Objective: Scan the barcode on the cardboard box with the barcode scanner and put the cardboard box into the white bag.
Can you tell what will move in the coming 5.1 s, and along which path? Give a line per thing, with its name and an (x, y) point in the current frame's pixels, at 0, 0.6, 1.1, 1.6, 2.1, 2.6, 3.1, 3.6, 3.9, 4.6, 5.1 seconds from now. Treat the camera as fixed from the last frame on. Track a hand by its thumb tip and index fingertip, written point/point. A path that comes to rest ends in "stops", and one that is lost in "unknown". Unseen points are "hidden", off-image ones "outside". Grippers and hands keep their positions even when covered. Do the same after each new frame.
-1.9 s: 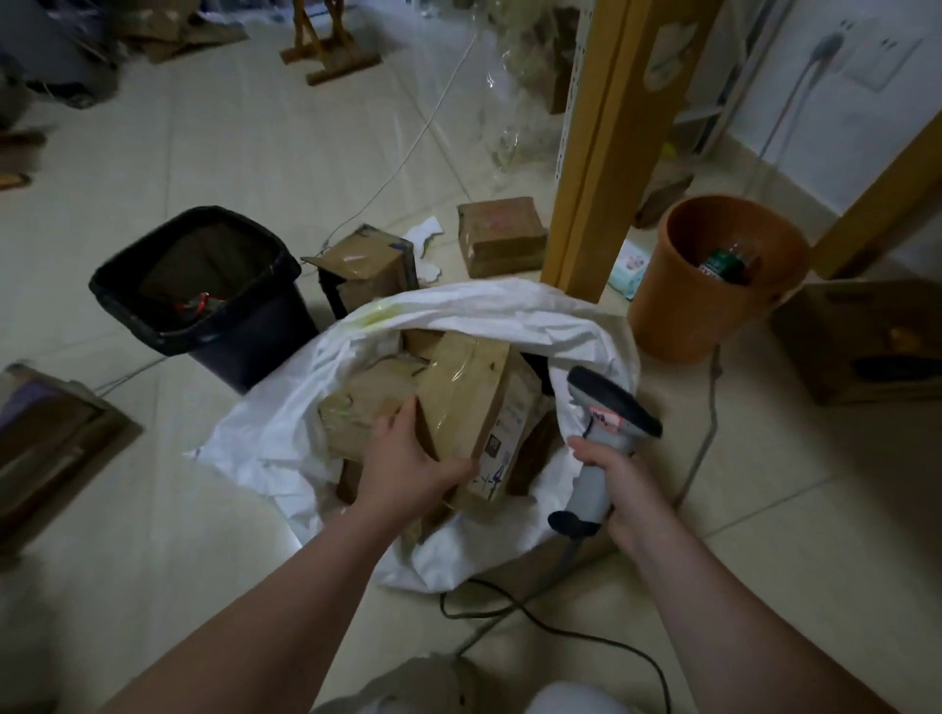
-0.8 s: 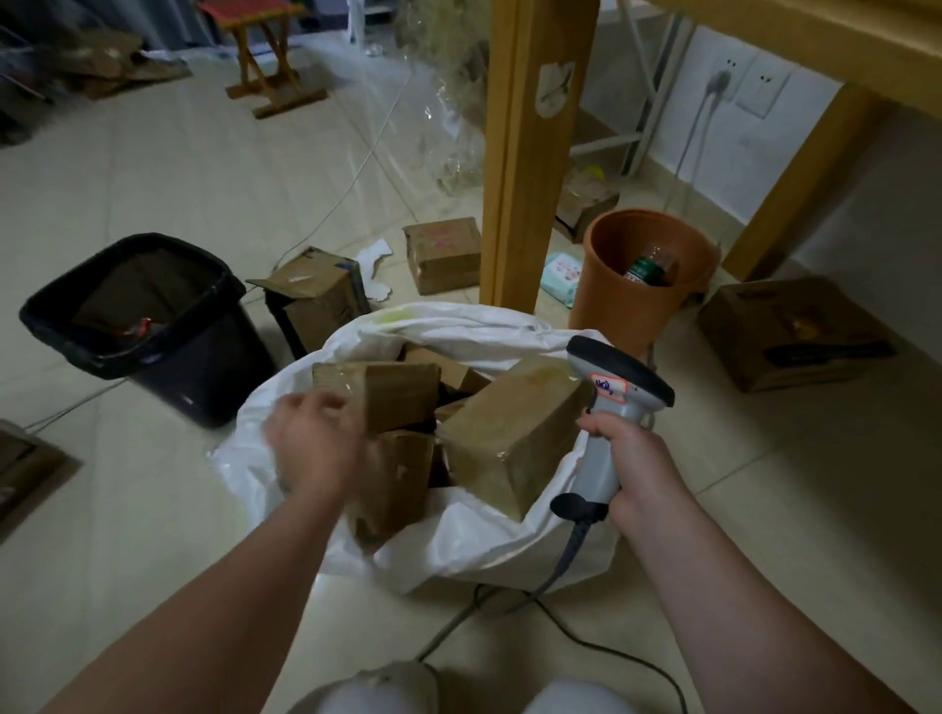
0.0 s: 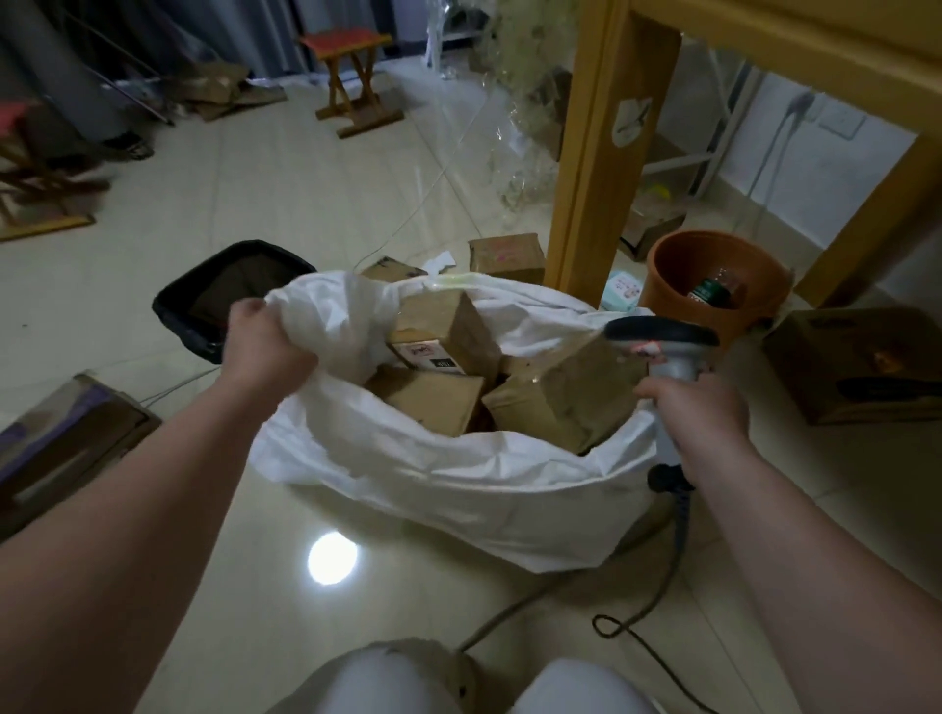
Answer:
grey barcode scanner: (670, 375) (638, 379) (642, 385) (627, 391) (619, 386) (642, 389) (652, 361) outside hidden hidden hidden
white woven bag: (456, 442) (449, 459) (462, 482) (463, 502) (452, 504) (459, 494) (465, 507) (517, 534) stops
taped brown box with side label: (564, 395) (564, 395) (564, 395) (543, 448) (520, 461) (516, 438) (512, 424) stops
left hand: (303, 360)/(296, 337) (480, 525)/(495, 448) (483, 552)/(497, 560) (485, 451)/(505, 415) (496, 415)/(488, 379) (516, 478)/(533, 425) (511, 393)/(520, 385) outside unknown
right hand: (633, 383)/(657, 382) (602, 390)/(629, 383) (615, 410)/(640, 394) (602, 421)/(626, 412) (603, 415)/(624, 412) (629, 406)/(663, 400) (623, 385)/(658, 392) outside unknown

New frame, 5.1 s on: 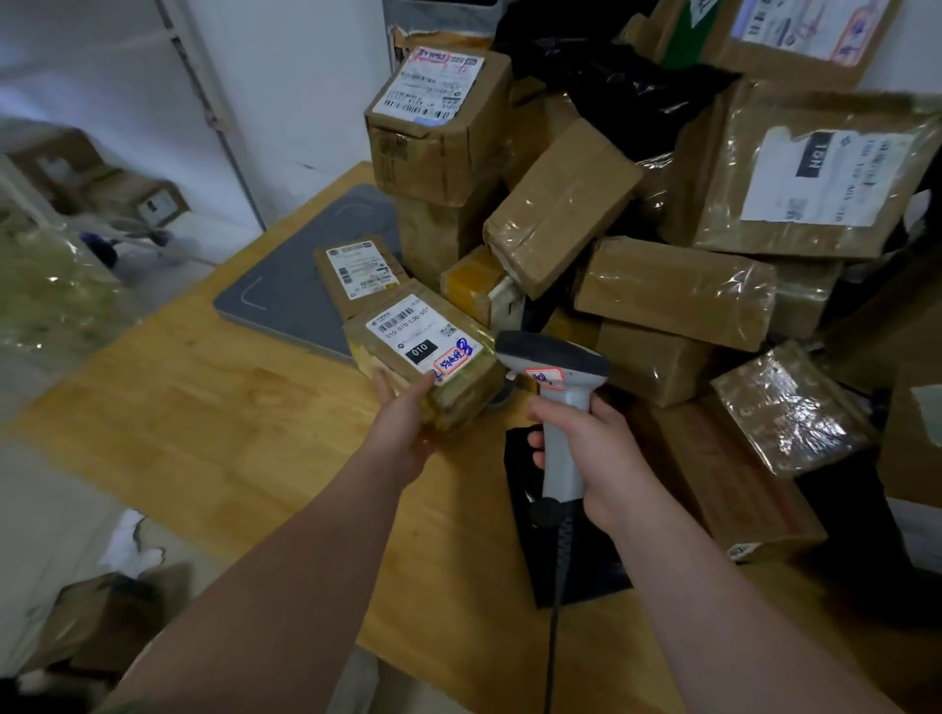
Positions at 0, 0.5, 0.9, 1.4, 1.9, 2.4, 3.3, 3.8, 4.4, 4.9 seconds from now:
grey barcode scanner: (559, 405) (543, 419) (381, 451) (107, 582) outside outside (281, 709) (307, 687) (315, 677) (246, 712)
yellow-taped box labelled 010: (424, 350) (396, 382) (340, 410) (215, 462) (92, 561) outside outside outside (320, 709) outside
left hand: (439, 376)/(383, 367) (392, 448)/(383, 417) (268, 529)/(271, 457) (56, 649)/(80, 551) outside outside outside outside outside outside
right hand: (524, 402)/(532, 389) (497, 407)/(500, 417) (318, 449)/(333, 471) (31, 586)/(71, 605) outside outside outside/(269, 712) (289, 700)/(296, 692) (298, 691)/(305, 687) outside

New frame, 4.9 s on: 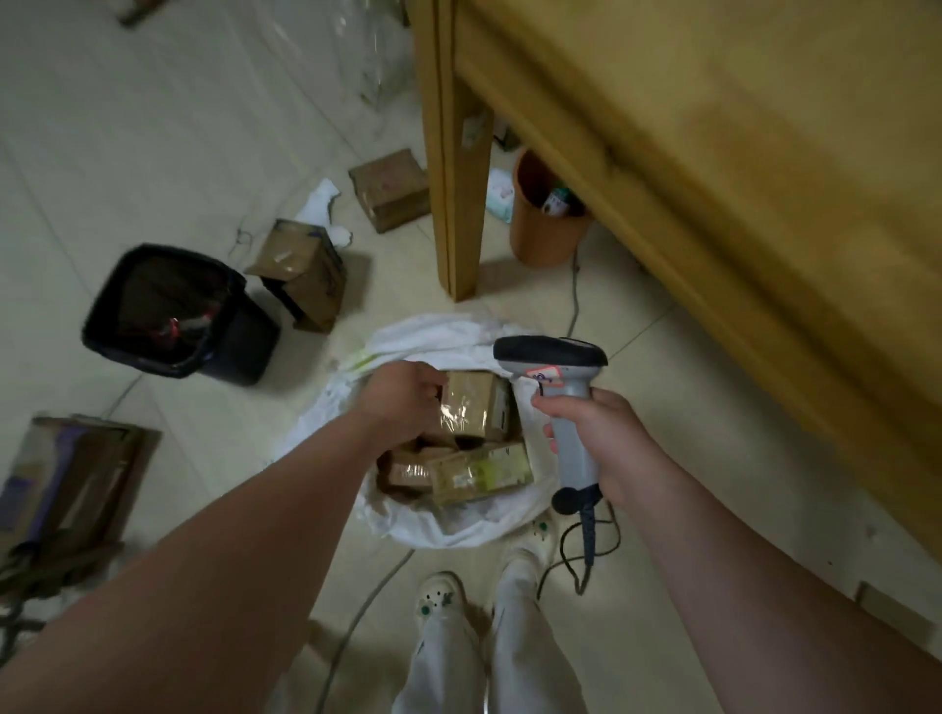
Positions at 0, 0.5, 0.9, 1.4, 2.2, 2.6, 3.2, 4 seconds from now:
grey barcode scanner: (565, 402) outside hidden hidden hidden hidden outside outside
left hand: (425, 389)/(443, 382) (787, 201)/(804, 182) outside outside outside outside outside outside
right hand: (533, 402)/(537, 398) outside unknown

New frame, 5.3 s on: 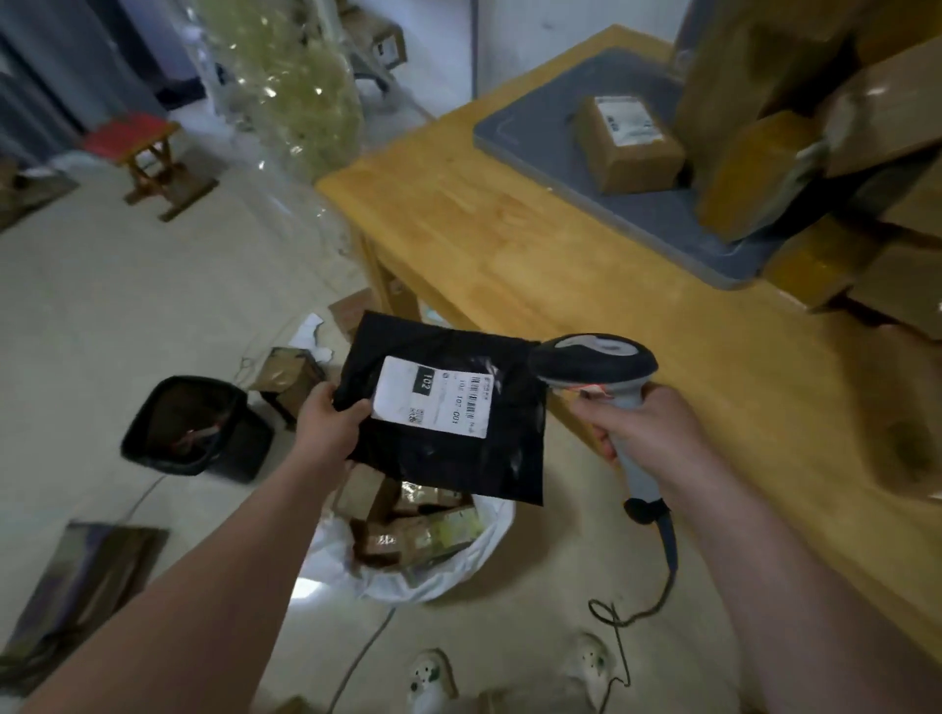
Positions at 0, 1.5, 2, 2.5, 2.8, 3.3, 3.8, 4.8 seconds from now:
grey barcode scanner: (615, 397) (437, 449) (598, 371) outside outside outside outside outside
flat black mailer pouch: (442, 405) (385, 511) stops
left hand: (368, 401)/(360, 391) (357, 490)/(363, 483) (458, 349)/(465, 341) (926, 145)/(924, 134) outside outside outside outside
right hand: (570, 404)/(585, 415) (416, 458)/(425, 461) (556, 369)/(566, 383) outside outside outside outside outside

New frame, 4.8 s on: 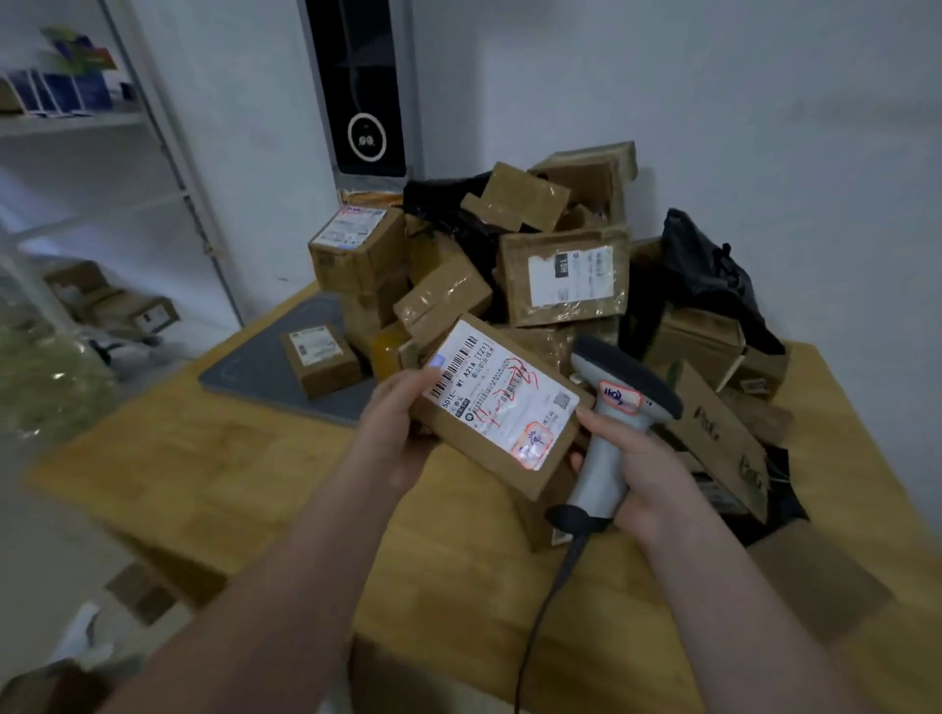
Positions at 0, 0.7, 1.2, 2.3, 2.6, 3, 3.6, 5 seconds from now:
grey barcode scanner: (611, 427) (465, 514) (343, 579) (90, 697) (150, 706) outside outside (211, 712)
cardboard box with green stripe: (497, 403) (299, 505) (179, 567) outside outside outside outside outside
left hand: (449, 376)/(439, 372) (290, 507)/(280, 490) (184, 559)/(176, 525) outside outside outside outside outside/(141, 690)
right hand: (565, 414)/(574, 407) (419, 511)/(421, 508) (285, 592)/(291, 601) outside outside outside outside outside

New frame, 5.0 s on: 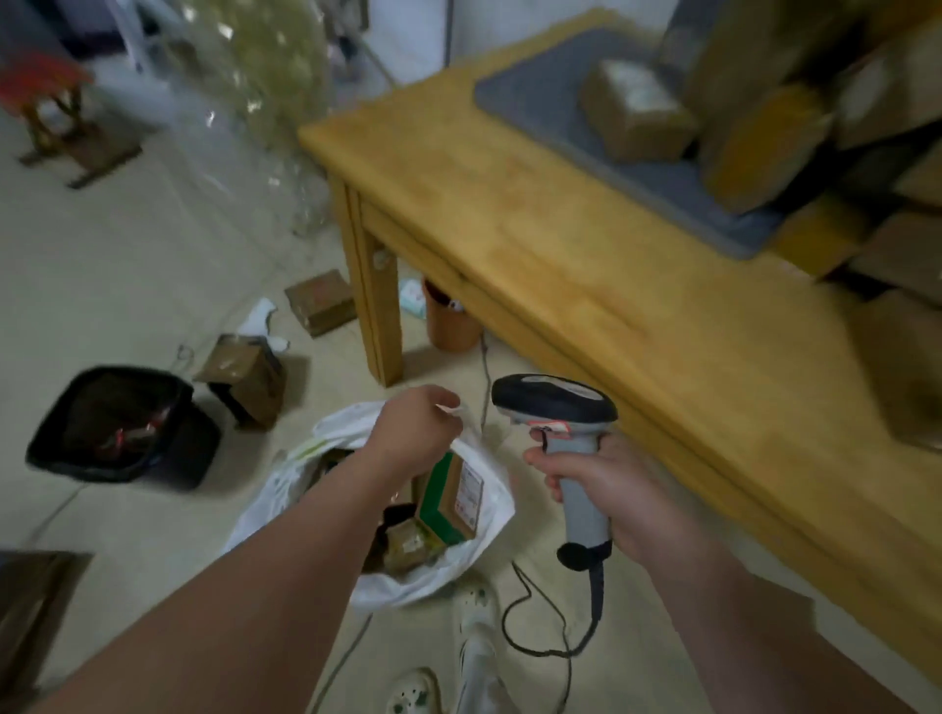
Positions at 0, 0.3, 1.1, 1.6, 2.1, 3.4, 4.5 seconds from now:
grey barcode scanner: (571, 449) (879, 407) outside outside outside outside outside
cardboard box labelled 15H: outside outside outside outside outside outside (738, 220)
left hand: (455, 414)/(458, 394) (662, 323)/(659, 303) outside outside outside outside (712, 344)/(648, 327)
right hand: (527, 462)/(529, 455) (801, 410)/(796, 400) outside outside outside outside outside

